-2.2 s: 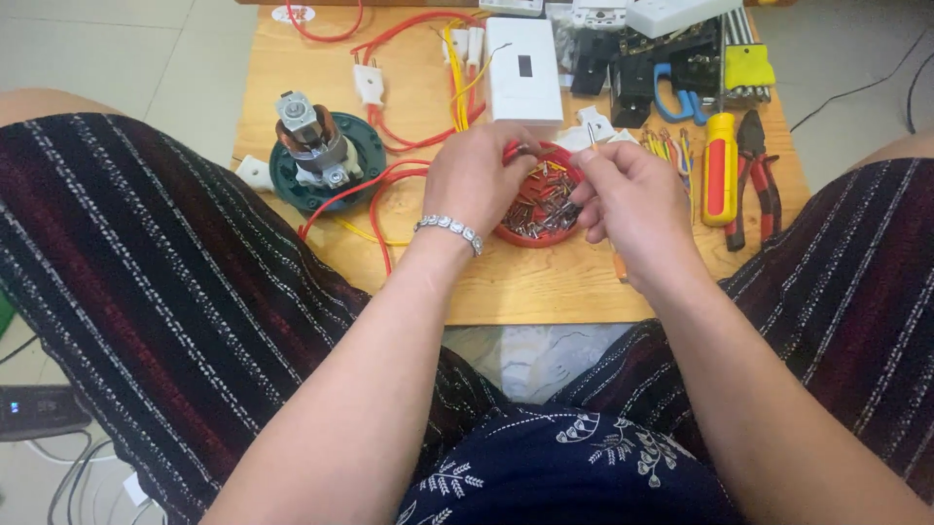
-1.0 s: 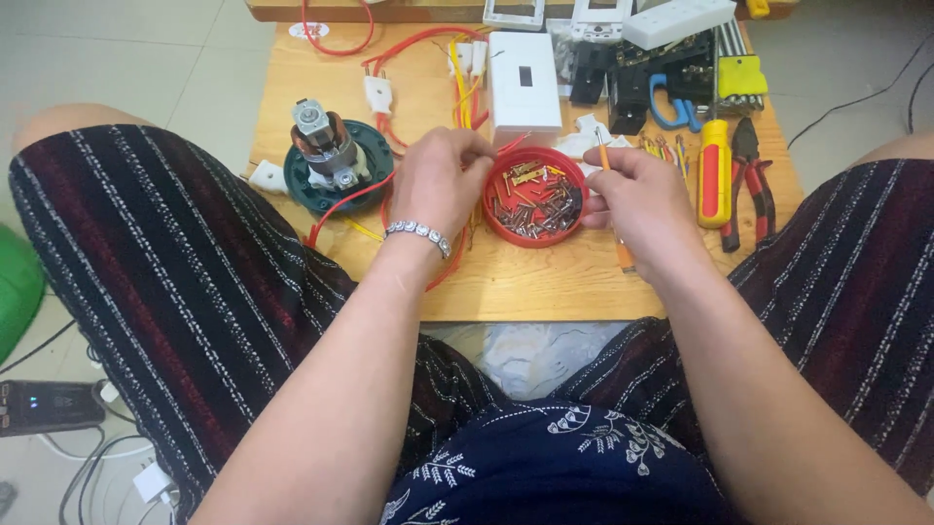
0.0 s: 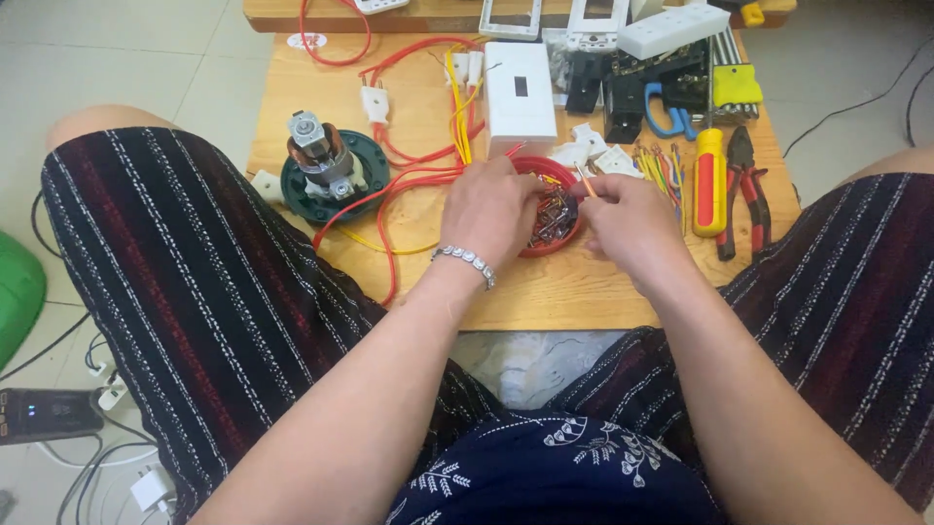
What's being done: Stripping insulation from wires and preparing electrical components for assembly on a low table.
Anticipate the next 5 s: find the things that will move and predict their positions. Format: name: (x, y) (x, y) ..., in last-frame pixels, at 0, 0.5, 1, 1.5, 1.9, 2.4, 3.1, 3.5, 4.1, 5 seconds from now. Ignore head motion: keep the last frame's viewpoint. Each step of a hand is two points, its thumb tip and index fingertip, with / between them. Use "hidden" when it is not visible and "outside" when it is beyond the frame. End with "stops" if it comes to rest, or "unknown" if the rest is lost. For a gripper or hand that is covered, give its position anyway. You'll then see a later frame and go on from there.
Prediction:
small orange screwdriver: (591, 191) (594, 192) (594, 192) (594, 191) (593, 193) (593, 193) (597, 196) (623, 185) (622, 186) (611, 196)
white two-pin plug with red cord: (375, 104) (375, 104) (375, 104) (375, 104) (375, 104) (375, 104) (375, 104) (375, 104) (375, 104) (423, 80)
red motor lead wires: (410, 178) (412, 178) (411, 180) (411, 180) (412, 180) (412, 180) (386, 192) (393, 189) (395, 205) (395, 205)
left hand: (531, 195)/(540, 192) (529, 186)/(544, 180) (519, 168)/(539, 171) (518, 166)/(539, 169) (532, 187)/(552, 188) (521, 183)/(533, 179) (466, 172)/(488, 162) (470, 177)/(496, 176) (434, 154)/(436, 139) (425, 115)/(391, 78)

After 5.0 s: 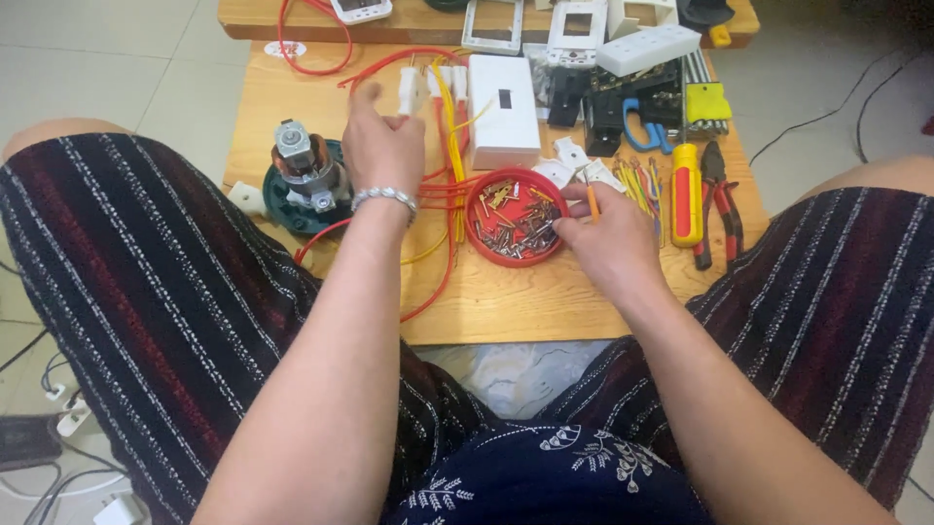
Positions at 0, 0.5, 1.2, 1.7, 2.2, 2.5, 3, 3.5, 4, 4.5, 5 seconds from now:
small orange screwdriver: (594, 206) (594, 201) (597, 201) (594, 202) (592, 200) (593, 201) (592, 202) (589, 185) (573, 182) (548, 195) (542, 194)
white two-pin plug with red cord: (409, 89) (413, 69) (471, 100) (490, 115) (502, 132) (506, 137) (498, 136) (484, 124) (499, 163) (494, 155) (495, 152)
left hand: (411, 123)/(376, 86) (413, 91)/(425, 93) (467, 133)/(468, 115) (492, 142)/(472, 122) (501, 164)/(485, 131) (503, 167)/(490, 134) (502, 159)/(488, 152) (483, 140)/(478, 129) (498, 179)/(493, 162) (498, 172)/(486, 152) (497, 169)/(486, 152)
right hand: (565, 228)/(567, 198) (565, 226)/(567, 200) (567, 223)/(571, 203) (561, 226)/(564, 201) (560, 225)/(562, 201) (560, 225)/(563, 202) (562, 226)/(563, 202) (581, 203)/(582, 165) (570, 193)/(571, 164) (550, 225)/(548, 183) (551, 218)/(549, 198)

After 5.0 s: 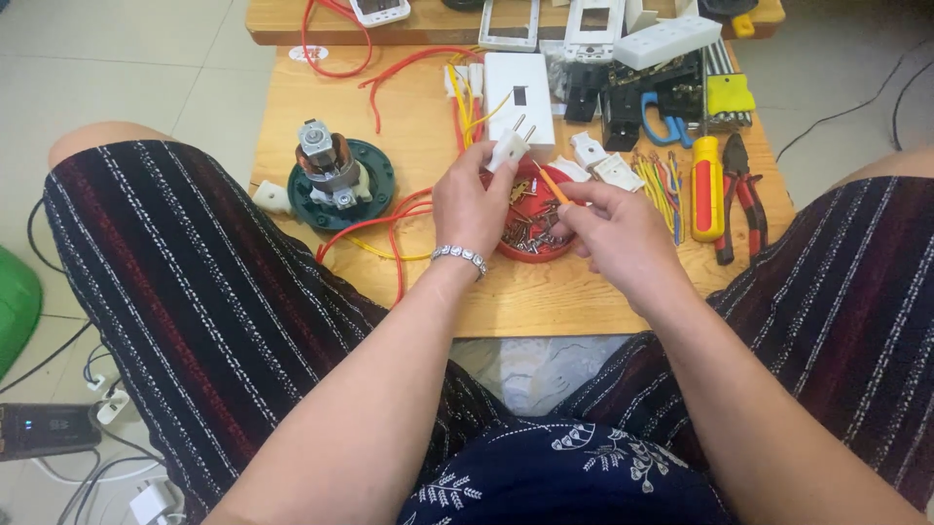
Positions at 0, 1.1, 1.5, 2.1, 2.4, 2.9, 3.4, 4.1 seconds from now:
white two-pin plug with red cord: (509, 149) (514, 153) (515, 152) (519, 155) stops
right hand: (565, 213)/(563, 193) (560, 206)/(556, 191) (557, 204)/(553, 193) (565, 191)/(564, 205) (562, 189)/(557, 201) (568, 192)/(554, 199) (564, 218)/(558, 189) (566, 209)/(557, 194)

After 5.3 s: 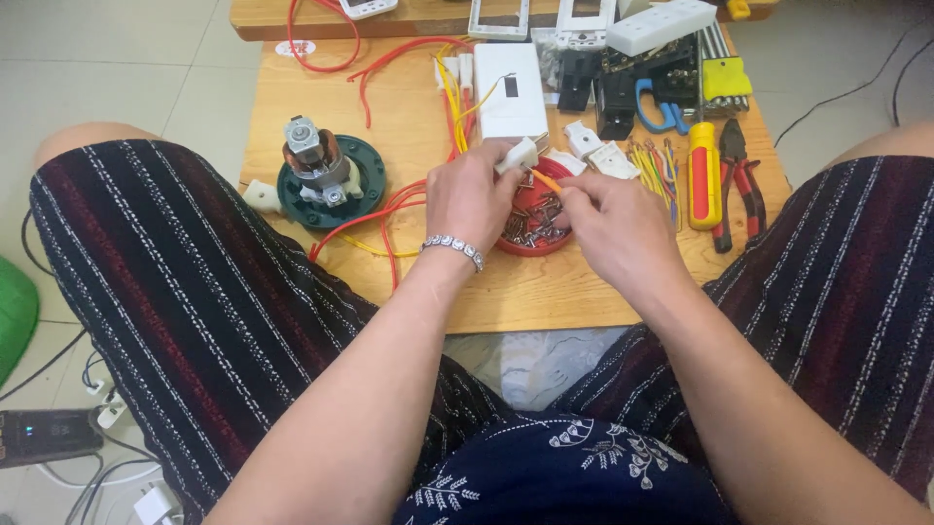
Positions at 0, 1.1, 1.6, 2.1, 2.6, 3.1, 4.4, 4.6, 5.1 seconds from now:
small orange screwdriver: (550, 184) (561, 191) (563, 193) (563, 195) (570, 196) (570, 198) (578, 176) (578, 175) (556, 192)
right hand: (568, 200)/(550, 194) (566, 211)/(559, 182) (565, 209)/(556, 187) (570, 214)/(557, 188) (588, 218)/(571, 187) (582, 219)/(567, 196) (588, 197)/(580, 174) (588, 195)/(580, 174) (576, 208)/(563, 188)

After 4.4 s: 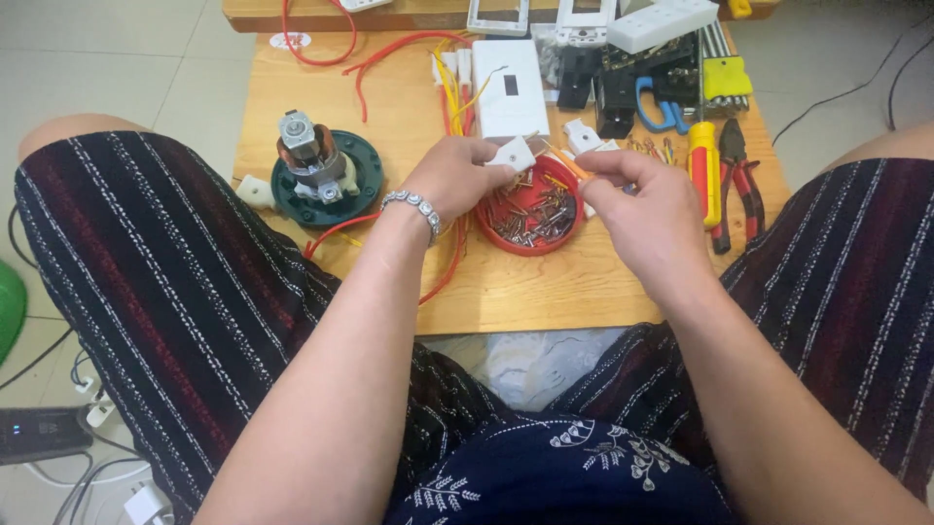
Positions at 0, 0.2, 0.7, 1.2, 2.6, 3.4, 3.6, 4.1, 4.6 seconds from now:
small orange screwdriver: (576, 169) (577, 168) (554, 185) (567, 185) (562, 184) (569, 185) (567, 183) (576, 164) (579, 168)
white two-pin plug with red cord: (512, 156) (514, 156) (515, 156) (521, 152) (524, 158) (522, 159) (519, 156) (498, 121) (505, 124)
left hand: (517, 177)/(502, 160) (517, 173)/(507, 158) (517, 176)/(507, 159) (518, 172)/(512, 154) (523, 175)/(514, 157) (526, 187)/(516, 158) (522, 183)/(511, 158) (515, 149)/(487, 128) (506, 151)/(492, 130)
right hand: (586, 190)/(579, 167) (587, 188)/(578, 167) (574, 201)/(561, 181) (577, 205)/(564, 179) (586, 196)/(568, 179) (587, 205)/(568, 181) (582, 203)/(565, 177) (587, 183)/(576, 156) (592, 185)/(582, 159)

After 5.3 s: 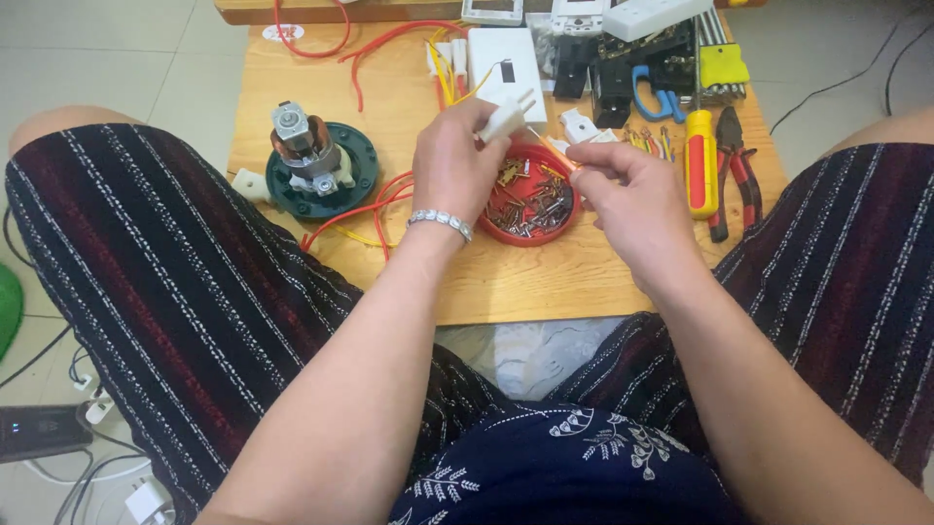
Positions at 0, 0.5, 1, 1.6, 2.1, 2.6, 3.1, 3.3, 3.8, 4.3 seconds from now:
small orange screwdriver: (565, 160) (606, 140) (596, 135) (659, 115) (645, 113) (614, 109) (534, 142) (517, 150) (517, 167) (519, 159)
white two-pin plug with red cord: (505, 118) (526, 128) (554, 149) (517, 131) (506, 120) (522, 131) (487, 99) (474, 104) (496, 105) (500, 105)
white plug cover: hidden hidden hidden (644, 126) (603, 118) (567, 114) stops
left hand: (500, 141)/(498, 122) (530, 150)/(523, 109) (544, 183)/(558, 129) (513, 162)/(510, 107) (519, 138)/(505, 114) (522, 157)/(512, 116) (497, 132)/(507, 106) (485, 123)/(491, 102) (479, 92)/(503, 94) (485, 98)/(502, 95)
right hand: (583, 177)/(570, 156) (569, 142)/(569, 147) (564, 140)/(566, 162) (661, 100)/(662, 117) (615, 115)/(641, 117) (595, 131)/(592, 122) (540, 165)/(515, 132) (524, 166)/(507, 135) (526, 173)/(507, 132) (528, 169)/(515, 125)

